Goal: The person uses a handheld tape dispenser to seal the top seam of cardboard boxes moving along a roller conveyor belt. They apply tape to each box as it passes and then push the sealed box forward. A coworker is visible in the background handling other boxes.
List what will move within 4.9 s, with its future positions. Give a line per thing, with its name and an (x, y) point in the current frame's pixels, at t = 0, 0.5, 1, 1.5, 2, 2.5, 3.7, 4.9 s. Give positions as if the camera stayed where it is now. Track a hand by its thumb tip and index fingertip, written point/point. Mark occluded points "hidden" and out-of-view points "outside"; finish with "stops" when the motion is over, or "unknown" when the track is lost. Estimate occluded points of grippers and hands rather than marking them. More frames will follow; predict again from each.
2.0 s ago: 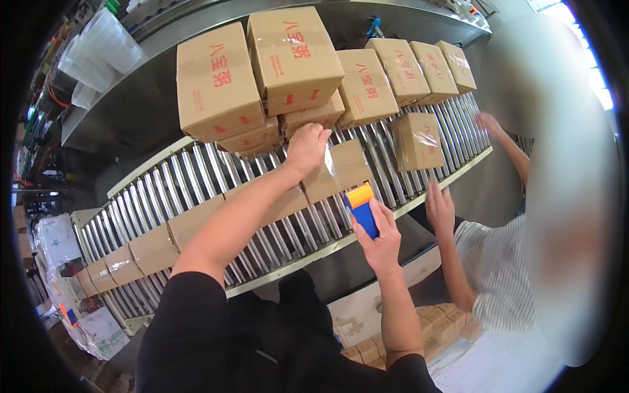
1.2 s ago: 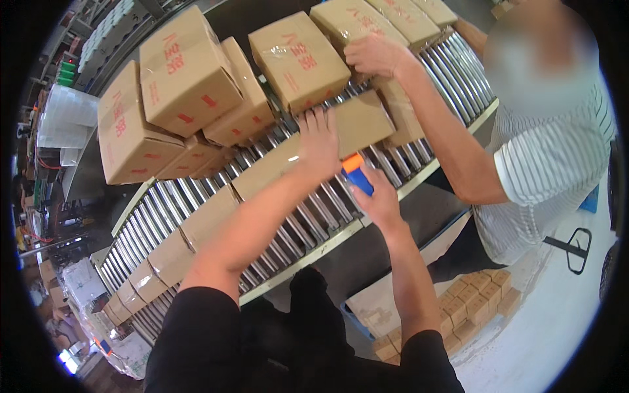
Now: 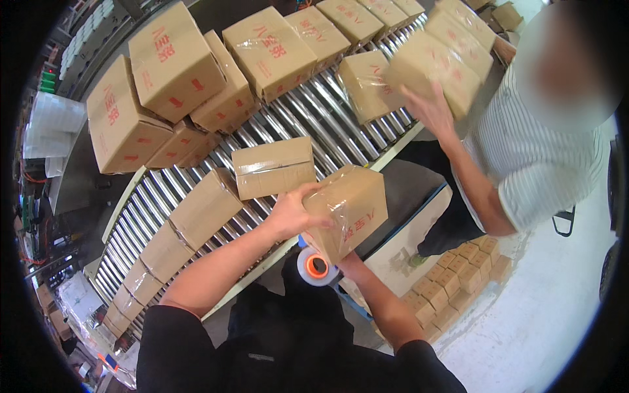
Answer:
blue and orange tape dispenser: (314, 261) (374, 301) (316, 282) (316, 290) (362, 252) (368, 213) (352, 176) (378, 215)
small cardboard box with red print: (346, 210) (300, 252) (249, 259) (261, 261) (368, 61) (379, 2) stops
small cardboard box with red print: (206, 208) (206, 208) (206, 208) (206, 208) (206, 208) (206, 208) (333, 104) (363, 140)
left hand: (327, 223)/(318, 187) (267, 265)/(265, 241) (224, 265)/(240, 253) (235, 266)/(255, 261) (337, 62)/(355, 64) (330, 157)/(332, 185) (308, 105)/(306, 97) (347, 149)/(335, 155)
right hand: (323, 248)/(322, 233) (370, 315)/(379, 292) (318, 294)/(316, 273) (310, 292)/(319, 275) (358, 258)/(371, 237) (363, 230)/(377, 198) (351, 190)/(354, 166) (375, 193)/(368, 193)

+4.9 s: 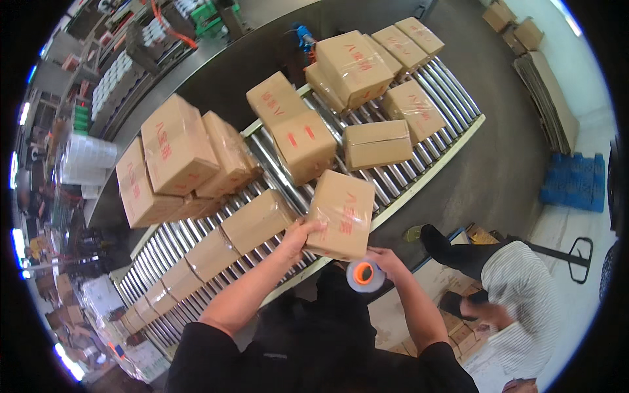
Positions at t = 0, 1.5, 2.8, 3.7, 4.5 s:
blue and orange tape dispenser: (366, 272) (326, 221) (342, 289) (341, 308) (334, 330)
small cardboard box with red print: (341, 214) (400, 215) stops
small cardboard box with red print: (258, 221) (258, 221) (321, 260) (309, 293) (309, 293)
left hand: (324, 222)/(323, 220) (286, 148)/(276, 152) (316, 252)/(307, 233) (326, 277)/(336, 287) (286, 301)/(304, 312)
right hand: (364, 252)/(360, 251) (324, 233)/(329, 211) (340, 304)/(347, 280) (342, 319)/(343, 302) (356, 346)/(356, 302)

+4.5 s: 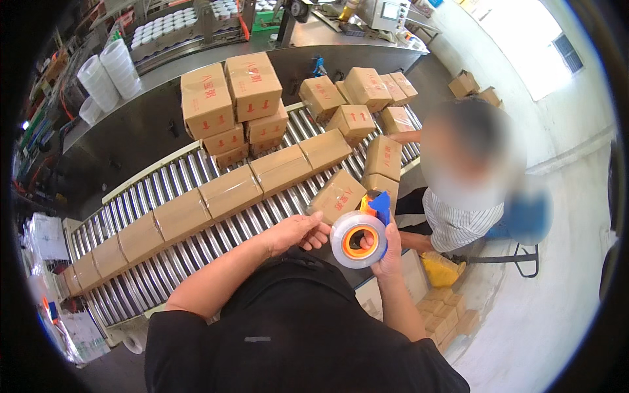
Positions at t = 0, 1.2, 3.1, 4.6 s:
blue and orange tape dispenser: (364, 229) (381, 217) (348, 221) (328, 208)
left hand: (319, 211)/(327, 232) (358, 225)/(367, 207) (328, 222)/(324, 226) (305, 217)/(302, 212)
right hand: (390, 227)/(377, 204) (407, 205)/(383, 204) (365, 194)/(342, 204) (336, 179)/(315, 190)

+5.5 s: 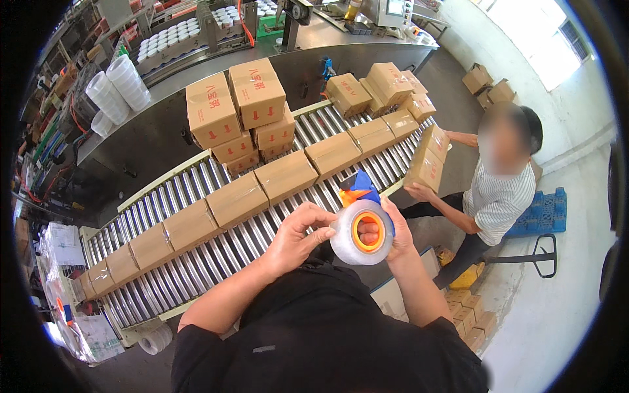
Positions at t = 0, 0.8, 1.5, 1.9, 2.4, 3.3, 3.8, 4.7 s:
blue and orange tape dispenser: (362, 221) (353, 225) (331, 239) (337, 242) (337, 238) (347, 239) (350, 246) (347, 245)
left hand: (330, 229)/(334, 219) (312, 231)/(317, 220) (297, 256)/(302, 244) (303, 255)/(306, 247) (304, 252)/(309, 240) (313, 249)/(320, 240) (319, 254)/(324, 247) (314, 257)/(312, 254)
right hand: (385, 195)/(361, 206) (375, 199)/(343, 204) (346, 207)/(317, 219) (351, 212)/(324, 221) (351, 209)/(324, 218) (365, 210)/(334, 221) (367, 217)/(339, 225) (363, 215)/(344, 227)

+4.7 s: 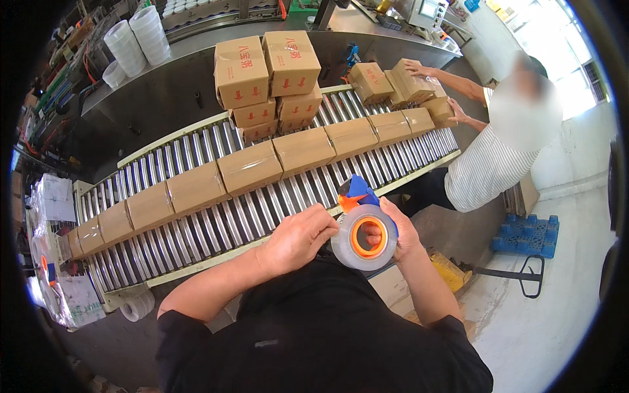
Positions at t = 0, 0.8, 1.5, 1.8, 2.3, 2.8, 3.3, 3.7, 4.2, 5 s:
blue and orange tape dispenser: (363, 226) (359, 223) (363, 215) (362, 217) (388, 230) (417, 234) (442, 189) (442, 150) (415, 152) (430, 163)
small cardboard box with red print: (418, 121) (418, 121) (418, 121) (418, 121) (418, 121) (418, 121) (418, 121) (418, 121) (419, 121) (418, 135)
left hand: (334, 233)/(332, 229) (329, 227)/(327, 222) (336, 211)/(336, 212) (334, 199)/(330, 204) (313, 159)/(333, 176) (395, 207)/(394, 218) (411, 144)/(404, 143) (421, 107)/(415, 102) (403, 121)/(399, 104) (419, 132)/(407, 130)
right hand: (383, 198)/(362, 207) (383, 196)/(360, 206) (387, 191)/(365, 195) (387, 193)/(363, 199) (407, 210)/(391, 193) (415, 253)/(418, 223) (439, 205)/(445, 183) (438, 160)/(445, 147) (414, 160)/(418, 149) (428, 159)/(425, 155)

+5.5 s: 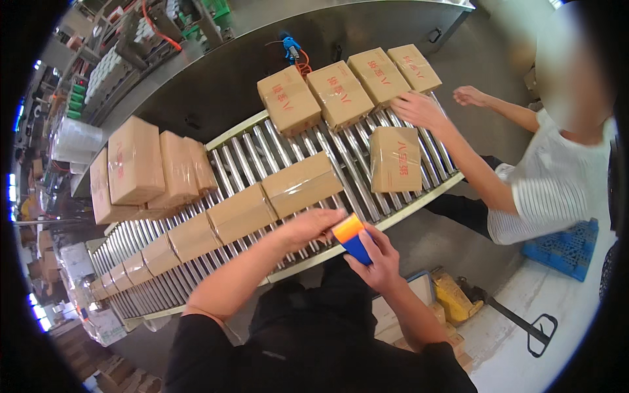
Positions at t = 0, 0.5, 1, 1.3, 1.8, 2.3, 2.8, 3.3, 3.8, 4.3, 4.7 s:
blue and orange tape dispenser: (353, 240) (323, 222) (345, 227) (357, 209) (341, 268) (265, 256) (268, 246) (298, 225) (251, 283) (217, 276) (221, 265)
small cardboard box with red print: (302, 184) (302, 184) (309, 170) (327, 175) (341, 177) stops
small cardboard box with red print: (242, 213) (242, 213) (242, 213) (242, 213) (242, 213) (242, 213) (249, 210) (253, 188) (305, 184) stops
left hand: (343, 209)/(344, 230) (284, 155)/(276, 156) (303, 202)/(303, 158) (312, 182)/(314, 172) (325, 216)/(314, 210) (245, 185)/(244, 188) (251, 239)/(250, 197) (238, 190)/(251, 189) (252, 248)/(256, 255) (195, 212)/(195, 207) (206, 244)/(194, 213)
right hand: (348, 258)/(361, 232) (320, 236)/(328, 212) (343, 240)/(349, 217) (352, 219)/(356, 200) (337, 279)/(345, 257) (259, 269)/(265, 248) (268, 260)/(274, 239) (289, 222)/(294, 210) (250, 294)/(255, 276) (215, 285)/(217, 268) (219, 274)/(226, 257)

